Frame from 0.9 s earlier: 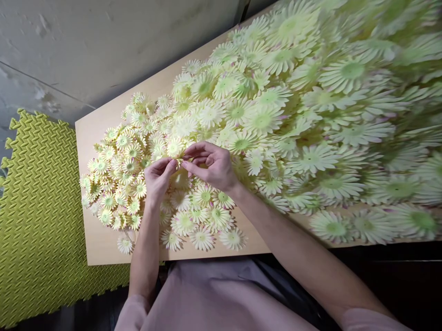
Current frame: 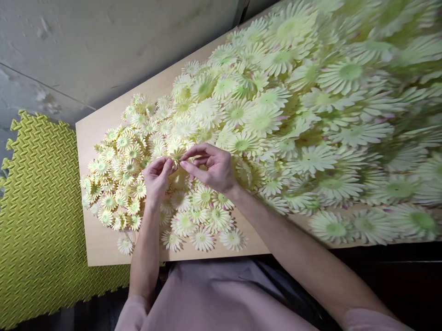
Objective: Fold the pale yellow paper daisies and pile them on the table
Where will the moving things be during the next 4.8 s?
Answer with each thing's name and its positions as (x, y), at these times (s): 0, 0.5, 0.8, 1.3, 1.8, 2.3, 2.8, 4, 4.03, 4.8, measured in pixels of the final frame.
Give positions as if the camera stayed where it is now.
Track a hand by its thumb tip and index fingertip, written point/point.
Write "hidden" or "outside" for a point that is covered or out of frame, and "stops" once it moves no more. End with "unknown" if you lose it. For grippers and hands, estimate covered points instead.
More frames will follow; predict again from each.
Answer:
right hand: (182, 166)/(185, 158) (181, 169)/(183, 159) (186, 160)/(189, 154) (191, 155)/(197, 148) (182, 165)/(186, 154) (184, 162)/(189, 155) (184, 159)/(192, 154) (181, 166)/(184, 156) stops

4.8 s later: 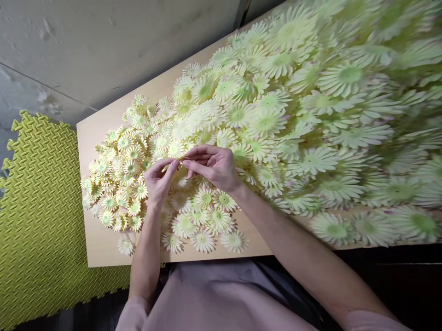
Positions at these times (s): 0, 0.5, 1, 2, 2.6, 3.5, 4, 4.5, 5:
left hand: (178, 164)/(177, 161) (178, 163)/(176, 161) (178, 164)/(176, 162) (181, 166)/(181, 166) (180, 167)/(179, 165) (176, 162)/(175, 162) (162, 160)/(155, 157) (147, 161)/(135, 155) (136, 167)/(125, 160)
right hand: (184, 168)/(186, 159) (184, 165)/(185, 159) (184, 166)/(188, 162) (186, 170)/(191, 161) (186, 169)/(190, 161) (187, 161)/(196, 159) (211, 137)/(209, 134) (186, 156)/(185, 138) (169, 161)/(162, 145)

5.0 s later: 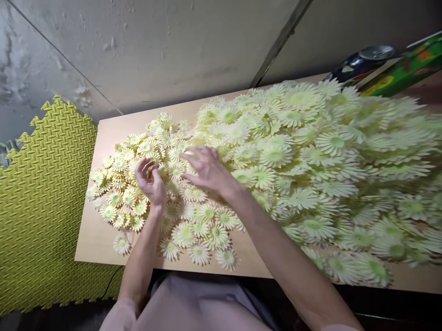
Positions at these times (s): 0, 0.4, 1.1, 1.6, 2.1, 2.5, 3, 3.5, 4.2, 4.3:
pink-tipped paper daisy: (227, 258) (227, 258) (227, 258) (227, 258) (244, 264) (239, 235) hidden hidden hidden hidden
left hand: (155, 167)/(147, 159) (171, 171)/(173, 157) (158, 166)/(155, 158) (163, 166)/(158, 158) (172, 166)/(168, 158) (200, 194)/(202, 180) (200, 192)/(201, 182) (200, 184)/(200, 170) (206, 189)/(201, 183) (207, 192)/(199, 189)
right hand: (184, 171)/(180, 155) (179, 151)/(179, 135) (198, 161)/(201, 135) (221, 185)/(211, 173) (237, 252)/(235, 240) (231, 214)/(231, 216) (229, 211)/(227, 202) (222, 214)/(213, 211) (209, 190)/(217, 186) (210, 189)/(220, 186)

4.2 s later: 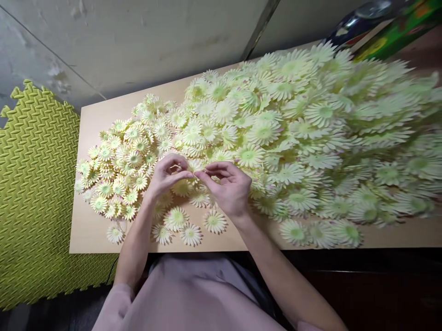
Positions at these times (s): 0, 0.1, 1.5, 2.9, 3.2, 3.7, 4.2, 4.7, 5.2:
layered pale yellow paper daisy: hidden hidden hidden (196, 156) (186, 152) (187, 152) (179, 151) (194, 155) (193, 155)
left hand: (194, 173)/(189, 167) (195, 175)/(187, 173) (142, 176)/(140, 167) (192, 151)/(185, 145) (179, 147)/(173, 145) (191, 157)/(186, 147) (179, 154)/(174, 145) (194, 168)/(191, 149) (194, 167)/(189, 150)
right hand: (197, 173)/(205, 168) (198, 172)/(208, 169) (175, 196)/(167, 179) (191, 150)/(189, 146) (196, 151)/(194, 147) (190, 154)/(189, 152) (212, 135)/(200, 143) (196, 161)/(188, 152) (197, 158)/(197, 152)

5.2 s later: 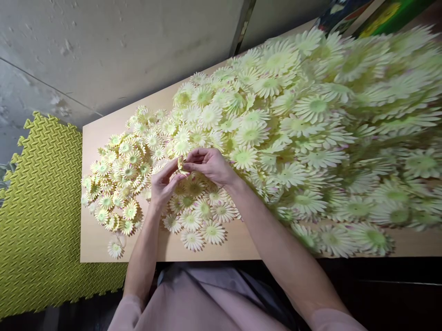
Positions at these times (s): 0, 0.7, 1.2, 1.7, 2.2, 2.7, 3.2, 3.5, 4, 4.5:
layered pale yellow paper daisy: (182, 165) (174, 163) (180, 164) (180, 165) (177, 167) (178, 166) (178, 168) (175, 168) stops
left hand: (183, 177)/(178, 160) (175, 169)/(177, 167) (185, 174)/(179, 159) (179, 170)/(177, 160) (175, 168)/(175, 163) (174, 165)/(176, 160) (176, 167)/(177, 162) (172, 165)/(174, 170) (170, 164)/(172, 172) (169, 164)/(172, 174)
right hand: (183, 169)/(185, 162) (188, 154)/(186, 155) (183, 171)/(185, 163) (182, 167)/(183, 163) (183, 172)/(182, 164) (180, 173)/(181, 165) (180, 170)/(179, 165) (179, 172)/(177, 164) (177, 174)/(177, 165) (176, 175)/(177, 166)

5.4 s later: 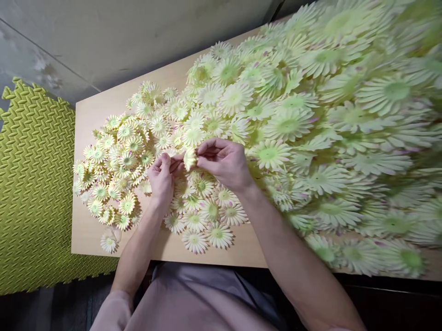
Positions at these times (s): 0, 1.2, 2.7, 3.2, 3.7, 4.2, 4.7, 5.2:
layered pale yellow paper daisy: (189, 158) (186, 158) (182, 160) (182, 162) (184, 156) (185, 155) (183, 159) (177, 163)
left hand: (167, 153)/(175, 160) (177, 155)/(181, 153) (178, 155)/(176, 162) (179, 155)/(174, 162) (181, 157)/(179, 158) (183, 159)/(178, 153) (181, 156)/(180, 171) (171, 154)/(172, 168)
right hand: (192, 159)/(198, 154) (188, 161)/(195, 156) (189, 163)/(202, 156) (192, 165)/(201, 154) (191, 159)/(189, 157) (186, 163)/(185, 155) (182, 165)/(185, 162) (181, 165)/(184, 164)

